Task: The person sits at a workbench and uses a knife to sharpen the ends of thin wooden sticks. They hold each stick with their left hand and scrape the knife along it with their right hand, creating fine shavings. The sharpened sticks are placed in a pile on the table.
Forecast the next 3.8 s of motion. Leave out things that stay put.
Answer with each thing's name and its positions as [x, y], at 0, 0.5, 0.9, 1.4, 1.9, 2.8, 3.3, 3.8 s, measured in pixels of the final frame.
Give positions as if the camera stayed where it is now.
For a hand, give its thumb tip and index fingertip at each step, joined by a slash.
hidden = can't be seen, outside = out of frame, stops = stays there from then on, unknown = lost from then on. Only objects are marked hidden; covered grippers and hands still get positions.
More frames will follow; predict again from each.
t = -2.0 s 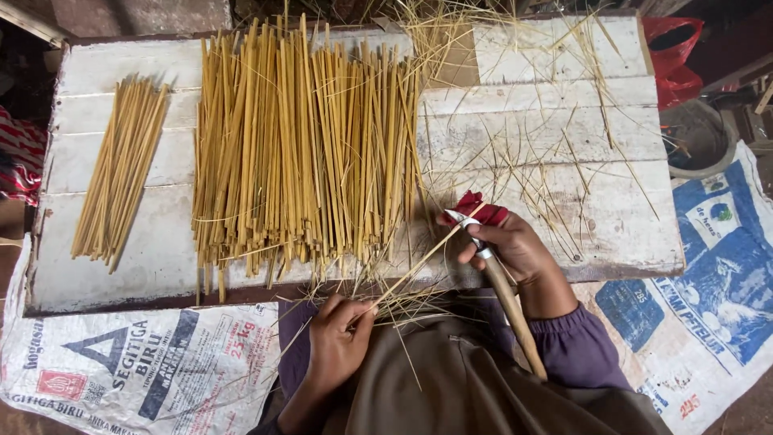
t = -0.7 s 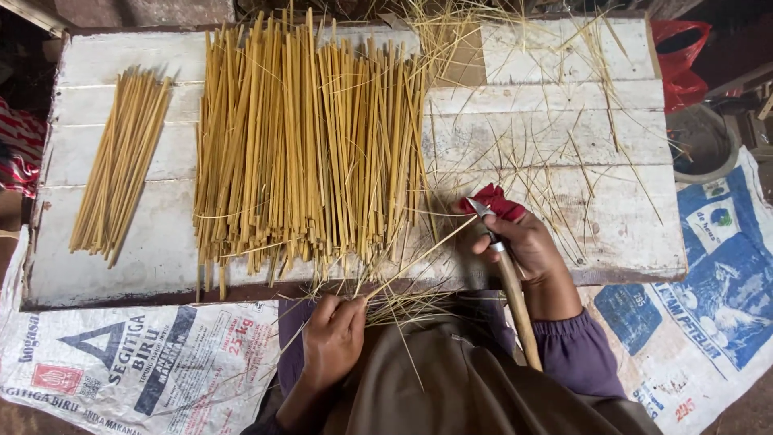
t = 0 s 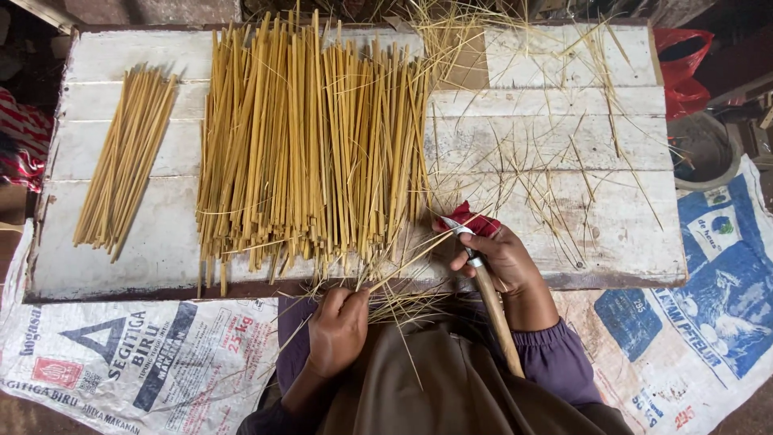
wooden-handled knife: [488, 291] [463, 303] [456, 311] [489, 296] [524, 290] [503, 295] [493, 288] [447, 335]
thin wooden stick: [399, 269] [397, 277] [394, 286] [399, 292] [381, 262] [441, 243] [420, 254] [421, 258]
left hand: [368, 297]/[364, 290] [388, 291]/[390, 279] [390, 295]/[393, 295] [395, 305]/[401, 304] [375, 270]/[385, 265] [372, 319]/[366, 291] [386, 305]/[389, 288] [388, 308]/[393, 299]
right hand: [460, 239]/[448, 236] [428, 256]/[411, 240] [418, 271]/[402, 248] [457, 241]/[437, 233] [512, 228]/[503, 192] [477, 236]/[463, 229] [467, 229]/[446, 208] [406, 296]/[389, 287]

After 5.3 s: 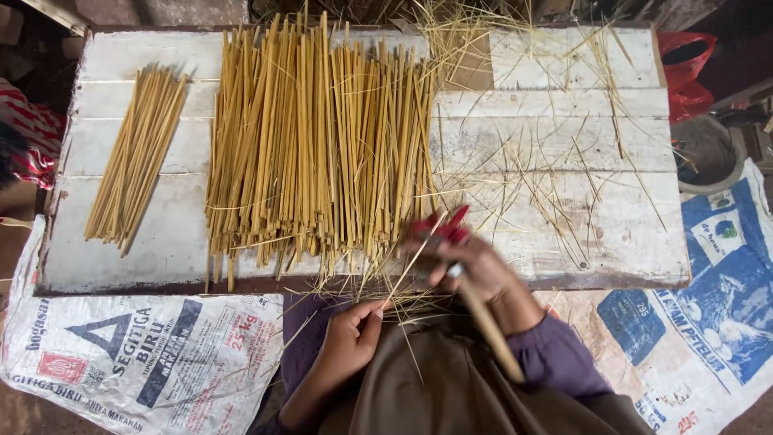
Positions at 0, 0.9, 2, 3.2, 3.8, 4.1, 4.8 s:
wooden-handled knife: [473, 304] [447, 326] [439, 321] [483, 296] [470, 294] [495, 266] [345, 220]
thin wooden stick: [408, 266] [417, 258] [404, 267] [416, 258] [412, 254] [392, 266] [137, 169]
left hand: [380, 313]/[390, 303] [385, 297]/[385, 290] [383, 293]/[389, 278] [369, 305]/[370, 290] [342, 324]/[346, 321] [311, 340]/[317, 339] [143, 224]/[103, 214]
right hand: [437, 247]/[412, 228] [410, 287]/[390, 270] [402, 285]/[395, 283] [452, 242]/[436, 226] [435, 246]/[417, 227] [469, 211]/[453, 195] [295, 161]/[266, 137]

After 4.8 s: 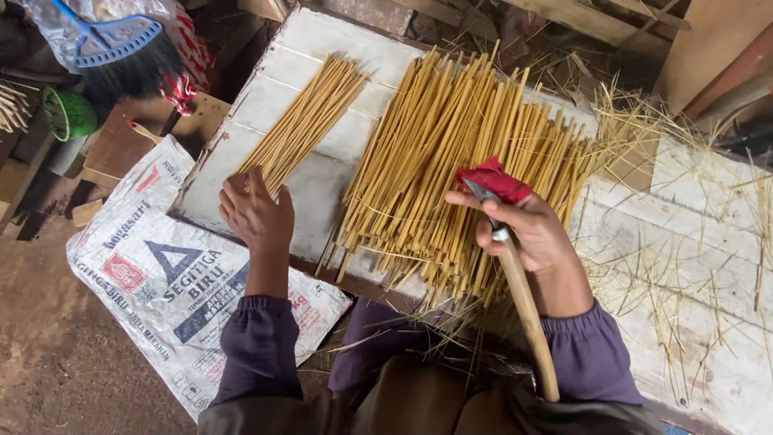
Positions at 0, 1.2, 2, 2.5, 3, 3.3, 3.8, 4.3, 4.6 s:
wooden-handled knife: [518, 284] [530, 328] [563, 333] [674, 409] [609, 403] [605, 413] [664, 397] [688, 395] [605, 411]
thin wooden stick: [302, 143] [345, 152] stops
thin wooden stick: hidden hidden hidden [563, 223] [581, 294] [557, 323] [555, 317] [558, 327] [560, 321]
left hand: [280, 190]/[258, 171] [577, 350]/[579, 338] [584, 346]/[580, 306] [559, 266]/[547, 256] [519, 325]/[529, 317] [499, 350]/[501, 339] [493, 357]/[493, 348] [491, 363]/[491, 351] [498, 358]/[501, 349]
right hand: [488, 209]/[469, 175] [594, 401]/[568, 340] [557, 336]/[577, 281] [673, 338]/[666, 353] [612, 339]/[600, 320] [598, 330]/[576, 298] [675, 311]/[662, 273] [702, 312]/[688, 283] [580, 338]/[560, 320]

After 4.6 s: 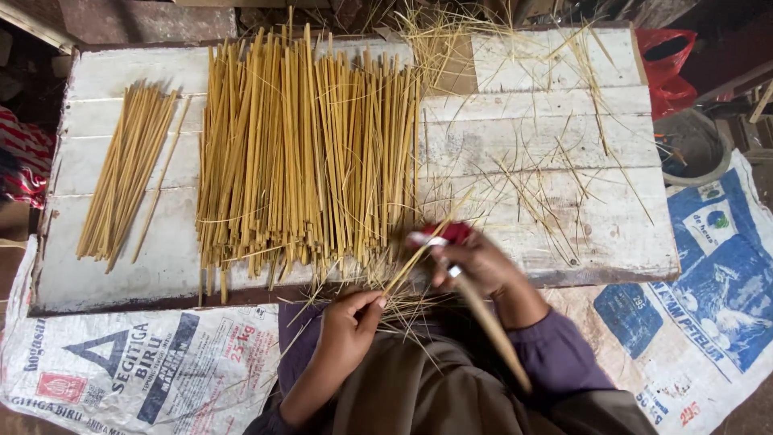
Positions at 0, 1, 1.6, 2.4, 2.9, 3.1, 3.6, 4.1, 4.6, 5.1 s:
wooden-handled knife: [476, 306] [477, 297] [515, 258] [444, 313] [446, 314] [514, 257] [517, 253] [512, 245] [493, 265] [480, 274]
thin wooden stick: [426, 245] [426, 246] [428, 245] [423, 233] [422, 240] [427, 244] [425, 241] [415, 237] [408, 241] [404, 243]
left hand: [383, 304]/[387, 294] [384, 308]/[385, 302] [383, 308]/[385, 297] [385, 291]/[387, 284] [382, 295]/[384, 283] [379, 301]/[383, 291] [382, 303]/[383, 300] [369, 299]/[369, 292] [367, 299]/[367, 293] [365, 294]/[365, 288]
right hand: [435, 252]/[417, 244] [437, 244]/[429, 250] [487, 188]/[468, 179] [403, 276]/[386, 263] [405, 275]/[383, 255] [483, 192]/[469, 184] [489, 188]/[472, 167] [487, 175]/[468, 157] [460, 191]/[436, 171] [445, 206]/[424, 184]

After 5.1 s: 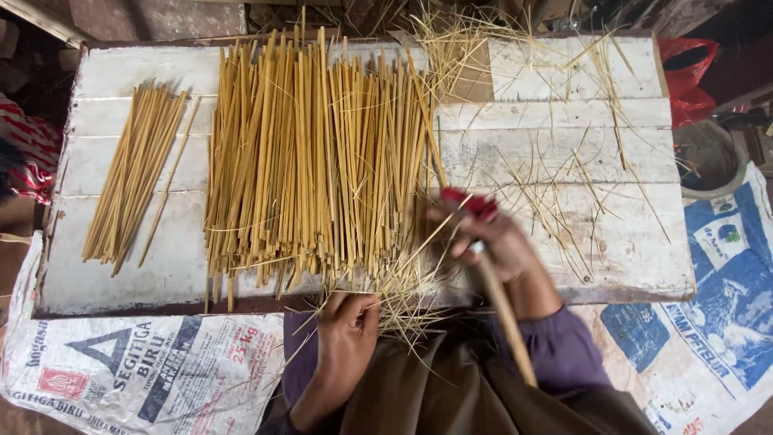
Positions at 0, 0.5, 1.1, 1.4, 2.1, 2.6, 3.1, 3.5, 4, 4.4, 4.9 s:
wooden-handled knife: [496, 290] [516, 280] [497, 318] [534, 302] [510, 298] [476, 314] [455, 325] [453, 324] [467, 322] [458, 337] [472, 315]
thin wooden stick: [417, 254] [425, 260] [365, 291] [449, 259] [436, 250] [434, 249] [428, 253] [425, 251] [423, 259] stops
left hand: [376, 305]/[376, 299] [372, 315]/[371, 311] [432, 260]/[430, 256] [375, 319]/[380, 300] [388, 311]/[391, 303] [389, 313]/[391, 312] [386, 315]/[392, 301] [383, 319]/[391, 304] [383, 322]/[390, 316] [384, 321]/[396, 327] [383, 318]/[385, 322]
right hand: [462, 219]/[440, 194] [486, 217]/[467, 195] [473, 252]/[462, 247] [508, 228]/[492, 219] [476, 228]/[459, 194] [441, 266]/[422, 228] [416, 286]/[396, 270] [416, 282]/[394, 259] [421, 274]/[397, 254] [415, 298]/[386, 278] [427, 268]/[403, 250]

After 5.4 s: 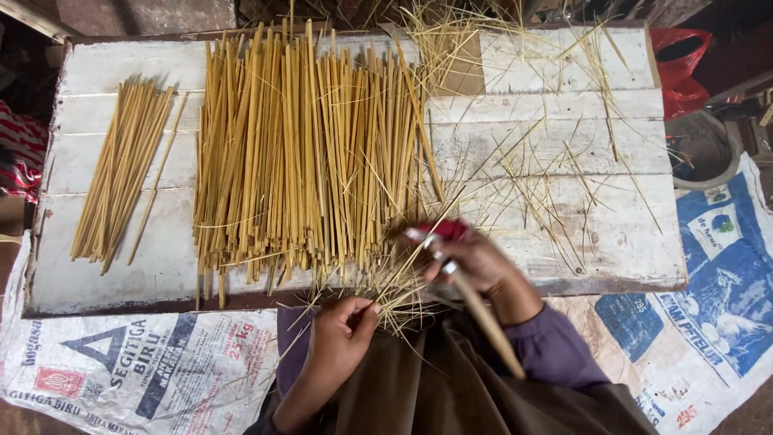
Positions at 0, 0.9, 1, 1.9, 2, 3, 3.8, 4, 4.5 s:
wooden-handled knife: [473, 300] [443, 321] [464, 303] [437, 321] [471, 299] [509, 282] [433, 333] [465, 303] [515, 242]
thin wooden stick: [417, 253] [419, 247] [415, 249] [412, 250] [416, 248] [412, 248] [413, 246] [411, 256] [359, 245]
left hand: [375, 312]/[377, 309] [381, 289]/[378, 295] [377, 296]/[374, 299] [374, 288]/[371, 300] [367, 292]/[363, 301] [375, 306]/[378, 301] [377, 305]/[383, 304] [360, 320]/[365, 318] [287, 337]/[294, 335]
right hand: [433, 249]/[406, 228] [399, 283]/[388, 278] [424, 258]/[415, 256] [402, 277]/[379, 258] [429, 250]/[409, 234] [489, 218]/[473, 192] [393, 294]/[373, 283] [427, 254]/[416, 249] [502, 170]/[489, 150]

